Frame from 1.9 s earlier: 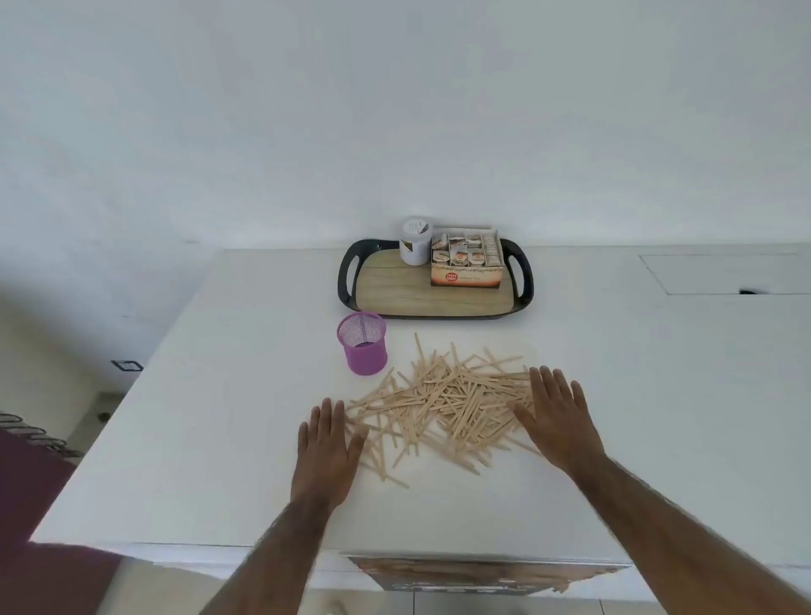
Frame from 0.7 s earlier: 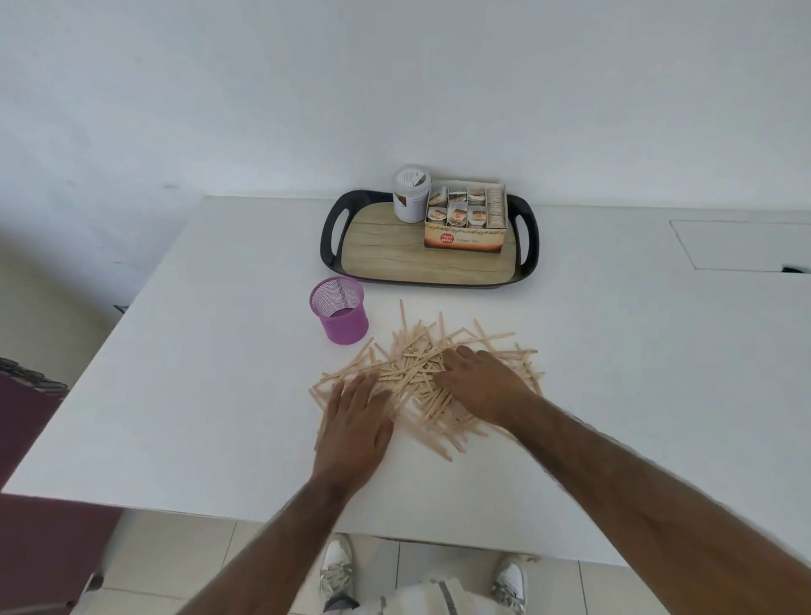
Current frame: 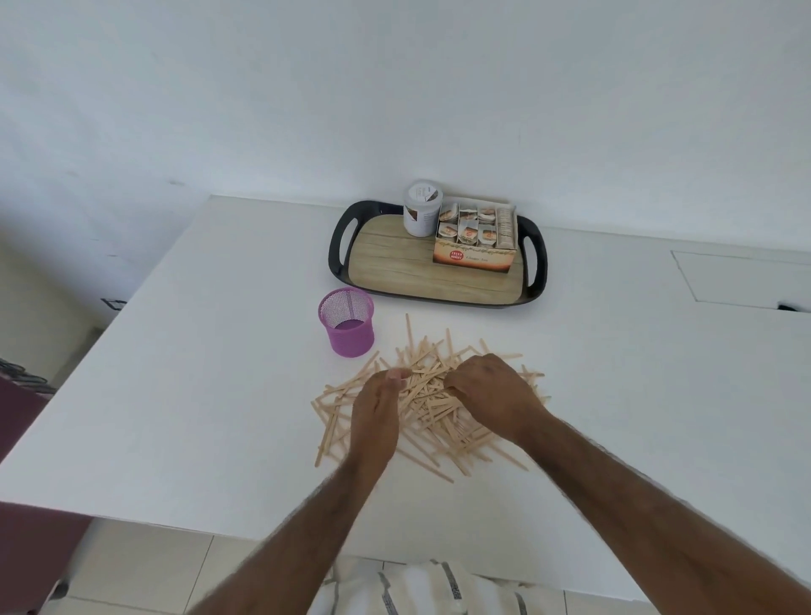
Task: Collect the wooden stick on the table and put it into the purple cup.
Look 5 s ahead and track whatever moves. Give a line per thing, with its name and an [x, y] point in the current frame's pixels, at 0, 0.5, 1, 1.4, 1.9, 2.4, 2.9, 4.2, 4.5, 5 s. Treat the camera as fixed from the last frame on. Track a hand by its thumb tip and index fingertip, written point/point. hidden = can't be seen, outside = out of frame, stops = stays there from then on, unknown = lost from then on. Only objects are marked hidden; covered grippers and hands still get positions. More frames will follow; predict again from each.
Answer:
small bundle of wooden sticks: hidden hidden [402, 381] [395, 395] [399, 397] [400, 393] [421, 358] [452, 353] [453, 363] [452, 365]
left hand: [394, 369]/[414, 372] [396, 339]/[408, 331] [391, 368]/[410, 364] [385, 375]/[400, 367] [384, 375]/[402, 368] [388, 374]/[407, 366] [422, 366]/[437, 352] [433, 315]/[445, 329] [437, 332]/[426, 370] [432, 344]/[434, 379]
right hand: [455, 388]/[447, 394] [441, 375]/[411, 368] [429, 388]/[408, 371] [476, 392]/[482, 377] [493, 382]/[483, 377] [505, 362]/[500, 372] [441, 370]/[434, 381] [474, 330]/[477, 360] [462, 327]/[475, 358] [476, 346]/[472, 363]

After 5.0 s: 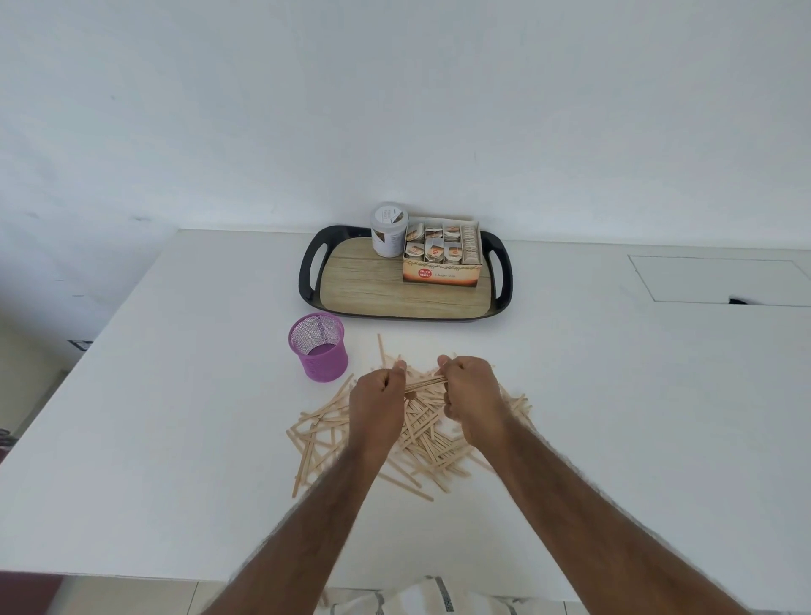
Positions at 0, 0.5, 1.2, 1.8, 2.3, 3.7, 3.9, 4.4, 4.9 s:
small bundle of wooden sticks: [422, 382] [400, 361] [320, 345] [312, 352] stops
bundle of wooden sticks: hidden hidden hidden hidden hidden [485, 404] [493, 389] [446, 387] [410, 388]
loose pile of wooden sticks: [419, 424] [419, 424] [419, 424] [396, 423] [397, 424] [402, 432] stops
left hand: [400, 363]/[405, 397] [381, 350]/[382, 377] [309, 335]/[308, 336] [350, 412]/[350, 401] [364, 433]/[336, 402] [382, 424]/[361, 391] [381, 416]/[361, 385] [385, 361]/[397, 354] [373, 368]/[385, 360]
right hand: [444, 361]/[441, 378] [472, 339]/[463, 363] [475, 412]/[492, 382] [455, 406]/[465, 383] [452, 419]/[462, 395] [506, 397]/[495, 401] [511, 388]/[505, 394] [457, 390]/[451, 393] [428, 386]/[424, 395]

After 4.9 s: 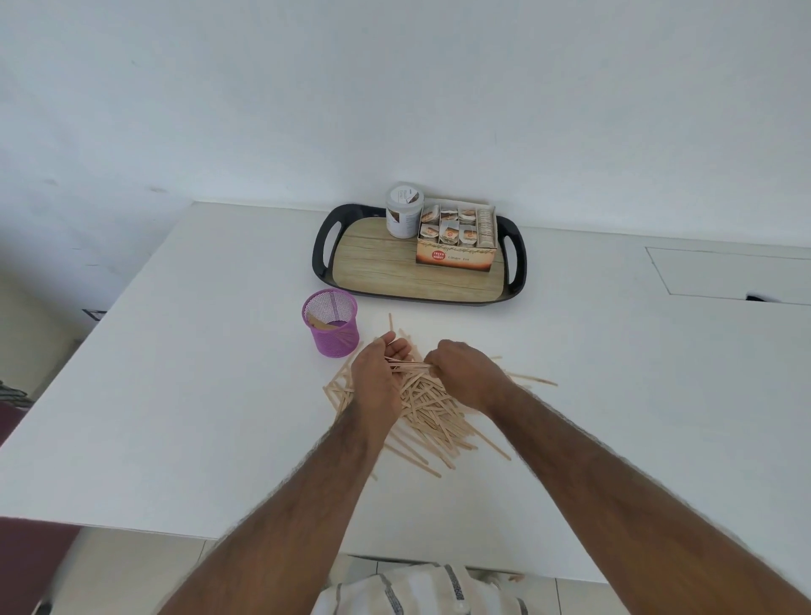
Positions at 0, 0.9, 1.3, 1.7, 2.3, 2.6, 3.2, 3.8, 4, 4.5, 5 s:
bundle of wooden sticks: [421, 366] [483, 292] [483, 292] [447, 304] [454, 312] [447, 324] [446, 332] [445, 340] [448, 344] [440, 345] [410, 346]
left hand: [385, 345]/[397, 338] [403, 349]/[446, 351] [415, 331]/[454, 324] [415, 304]/[444, 293] [444, 315]/[447, 339] [425, 313]/[429, 336] [429, 302]/[424, 338] [429, 318]/[445, 352] [436, 329]/[444, 355] [422, 321]/[418, 353] [393, 323]/[387, 355]
right hand: [439, 366]/[434, 375] [470, 277]/[469, 285] [471, 256]/[476, 283] [436, 259]/[436, 283] [444, 279]/[425, 305] [486, 272]/[455, 293] [463, 299]/[467, 336] [464, 306]/[461, 330] [465, 304]/[461, 332] [458, 325]/[449, 337] [433, 338]/[429, 334]

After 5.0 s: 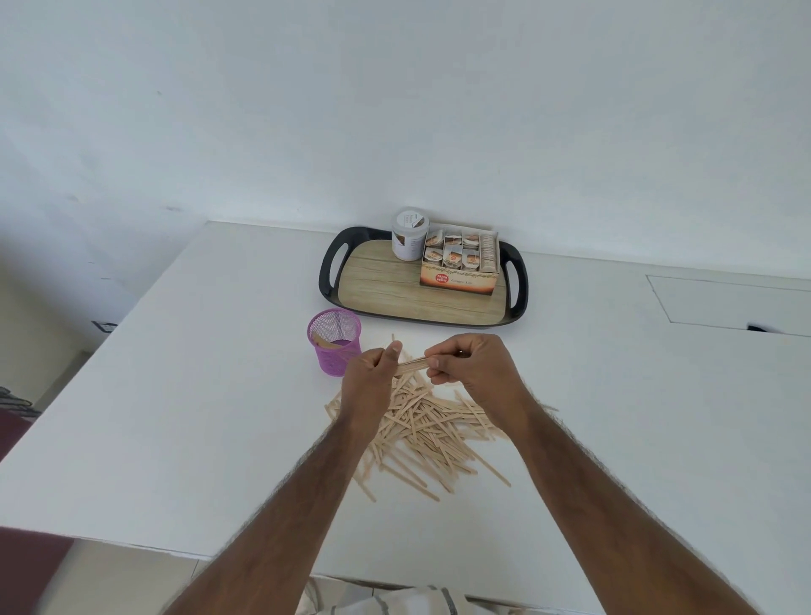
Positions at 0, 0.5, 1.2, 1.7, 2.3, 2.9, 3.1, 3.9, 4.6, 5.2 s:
bundle of wooden sticks: [412, 366] [366, 315] [331, 341] stops
bundle of wooden sticks: hidden hidden hidden hidden hidden [440, 406] [441, 405] [465, 395] [451, 386] [443, 376]
loose pile of wooden sticks: [422, 427] [422, 427] [422, 427] [416, 413] [424, 411] [425, 411] [427, 411] [423, 412] [432, 418] [432, 418]
left hand: [396, 343]/[389, 375] [295, 400]/[286, 386] [293, 402]/[289, 382] [417, 444]/[401, 386] [414, 434]/[408, 388] [405, 409]/[412, 395] [406, 404]/[412, 396] [398, 409]/[405, 399] [436, 395]/[445, 375] [418, 381]/[437, 369]
right hand: [434, 360]/[430, 356] [385, 302]/[376, 308] [345, 302]/[347, 310] [442, 454]/[457, 401] [436, 433]/[448, 407] [453, 411]/[453, 403] [461, 409]/[456, 404] [485, 391]/[479, 397] [466, 387]/[462, 393] [460, 382]/[447, 371]

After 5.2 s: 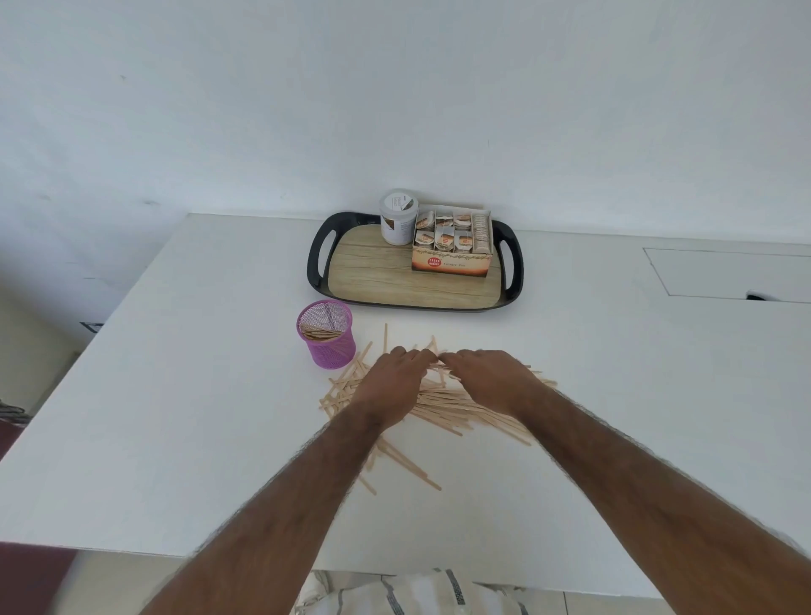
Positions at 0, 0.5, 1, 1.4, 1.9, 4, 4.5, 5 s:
bundle of wooden sticks: [438, 364] [458, 337] [415, 341] [409, 350] [414, 344] [429, 305] [442, 311] [450, 334]
left hand: [413, 370]/[432, 357] [412, 351]/[425, 360] [424, 363]/[436, 352] [404, 342]/[433, 334] [412, 329]/[437, 333] unknown
right hand: [457, 369]/[442, 358] [459, 349]/[461, 359] [423, 349]/[426, 357] [422, 356]/[422, 358] [423, 358]/[425, 345] [391, 294]/[410, 283] [417, 287]/[409, 314] [461, 279]/[453, 304]

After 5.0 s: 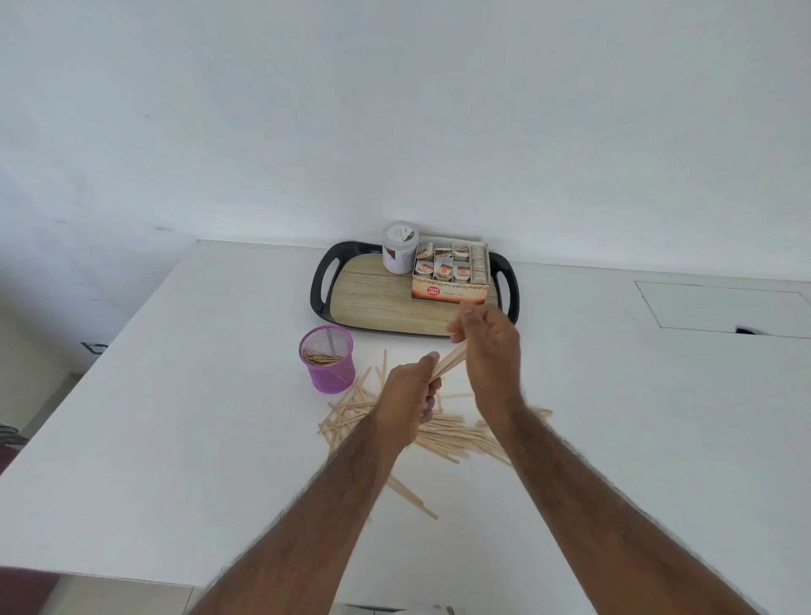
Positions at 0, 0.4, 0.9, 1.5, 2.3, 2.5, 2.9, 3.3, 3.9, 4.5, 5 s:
bundle of wooden sticks: [447, 361] [446, 373] [447, 372] [445, 374] [430, 376] [419, 380] [377, 338] [326, 350] [324, 357] stops
loose pile of wooden sticks: [431, 432] [431, 432] [431, 432] [431, 432] [431, 432] [431, 432] [431, 432] [431, 432] [431, 432] [423, 409] [416, 408]
left hand: [435, 355]/[436, 377] [440, 342]/[442, 383] [439, 358]/[443, 364] [442, 348]/[443, 389] [412, 353]/[420, 391] [369, 361]/[386, 386] [305, 418]/[290, 399] [306, 418]/[292, 399] [353, 432]/[330, 400] [403, 431]/[377, 398] [403, 427]/[382, 394]
right hand: [458, 309]/[450, 332] [463, 332]/[462, 367] [461, 334]/[466, 369] [452, 334]/[469, 366] [452, 373]/[445, 364] [456, 368]/[448, 363] [396, 317]/[384, 319] [343, 331]/[333, 332] [464, 363]/[455, 364] [432, 444]/[454, 418] [427, 429]/[438, 411]

